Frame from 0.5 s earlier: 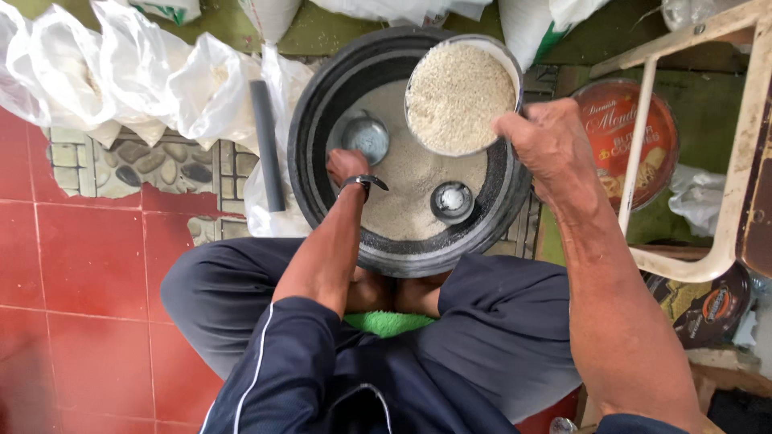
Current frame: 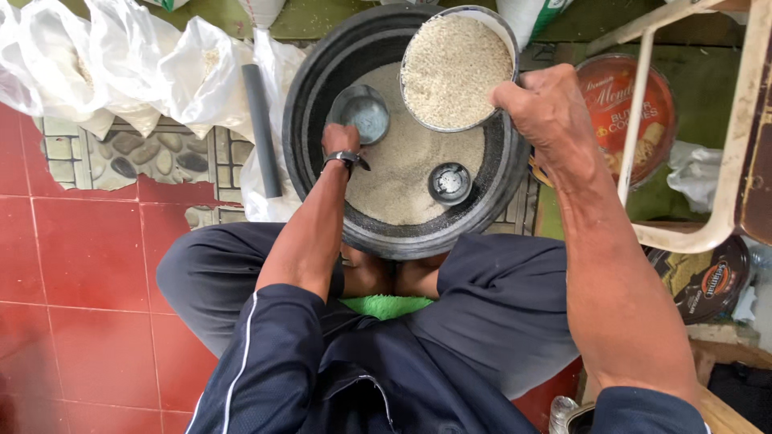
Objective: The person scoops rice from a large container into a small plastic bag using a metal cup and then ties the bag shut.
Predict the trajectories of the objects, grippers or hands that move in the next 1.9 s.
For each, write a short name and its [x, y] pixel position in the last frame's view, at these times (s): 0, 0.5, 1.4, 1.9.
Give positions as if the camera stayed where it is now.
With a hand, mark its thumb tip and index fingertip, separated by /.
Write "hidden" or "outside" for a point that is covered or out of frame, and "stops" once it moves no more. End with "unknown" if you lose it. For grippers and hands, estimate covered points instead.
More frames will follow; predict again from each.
large metal cup full of rice: [458, 70] [470, 73] [506, 46] [499, 49]
small dark metal cup: [450, 183] [453, 182] [402, 68] [463, 148]
left hand: [348, 132]/[350, 139] [444, 180]/[430, 179] [392, 87]/[380, 88] [439, 141]/[447, 132]
right hand: [494, 103]/[537, 113] [507, 106]/[544, 122] [536, 89]/[564, 113] [527, 87]/[570, 112]

